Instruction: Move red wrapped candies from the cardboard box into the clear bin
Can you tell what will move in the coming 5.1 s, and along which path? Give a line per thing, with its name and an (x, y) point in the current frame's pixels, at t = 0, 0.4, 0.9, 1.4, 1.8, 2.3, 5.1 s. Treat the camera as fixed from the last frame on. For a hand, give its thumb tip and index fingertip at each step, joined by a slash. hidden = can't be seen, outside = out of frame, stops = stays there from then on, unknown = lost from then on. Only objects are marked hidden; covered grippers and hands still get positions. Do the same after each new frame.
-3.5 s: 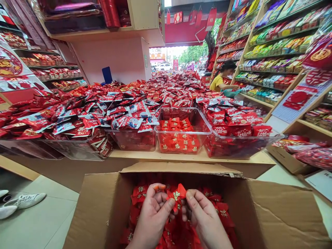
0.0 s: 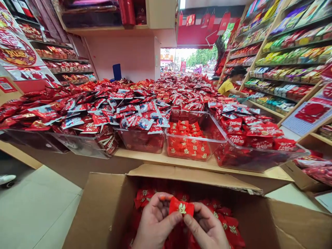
red wrapped candy with gold character: (182, 208) (184, 211) (191, 224) (191, 223) (193, 223) (188, 213) hidden
left hand: (181, 215)/(172, 202) (181, 211)/(175, 197) (187, 221)/(180, 206) (185, 219)/(188, 220) (185, 212)/(185, 219) (185, 212)/(182, 206) unknown

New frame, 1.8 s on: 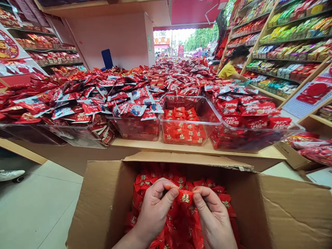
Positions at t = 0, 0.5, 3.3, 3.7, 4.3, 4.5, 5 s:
red wrapped candy with gold character: (185, 198) (181, 190) hidden hidden hidden hidden hidden
red wrapped candy with gold character: hidden hidden hidden hidden (178, 186) (178, 193) (181, 197)
left hand: (178, 189)/(178, 195) (178, 189)/(176, 184) unknown
right hand: (194, 194)/(193, 194) (189, 190)/(191, 185) (186, 102)/(189, 101) (192, 190)/(189, 197) (180, 190)/(180, 189) (180, 199)/(180, 191) (188, 193)/(190, 206)

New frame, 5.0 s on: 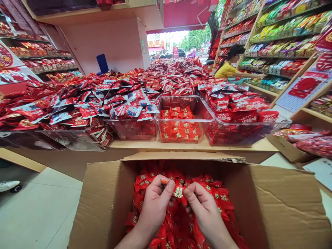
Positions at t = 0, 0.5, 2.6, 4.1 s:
right hand: (185, 187)/(188, 200) (185, 193)/(189, 180) (182, 98)/(180, 97) (191, 203)/(188, 197)

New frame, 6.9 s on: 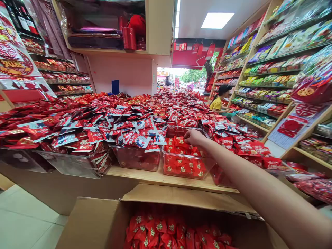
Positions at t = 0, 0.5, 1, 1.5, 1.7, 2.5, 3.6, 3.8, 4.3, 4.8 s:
red wrapped candy with gold character: hidden hidden hidden hidden hidden outside outside outside (191, 248) outside
right hand: (183, 139)/(184, 139) (183, 137)/(184, 137) outside outside outside outside outside outside (200, 248)/outside (209, 248)/outside

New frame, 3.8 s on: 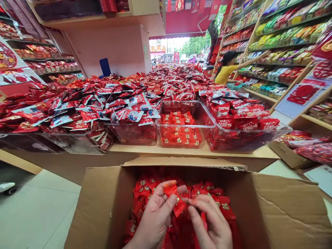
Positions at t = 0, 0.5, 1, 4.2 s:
red wrapped candy with gold character: (176, 199) (180, 196) (185, 199) (181, 200)
left hand: (175, 194)/(175, 184) (184, 203)/(175, 185) (188, 208)/(180, 187) (176, 207)/(171, 194)
right hand: (190, 208)/(187, 203) (188, 195)/(187, 197) (195, 194)/(194, 199) (179, 204)/(177, 194)

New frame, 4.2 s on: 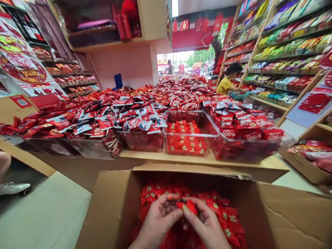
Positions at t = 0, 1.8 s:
red wrapped candy with gold character: (187, 207) (172, 204)
left hand: (182, 213)/(178, 201) (179, 205)/(181, 194)

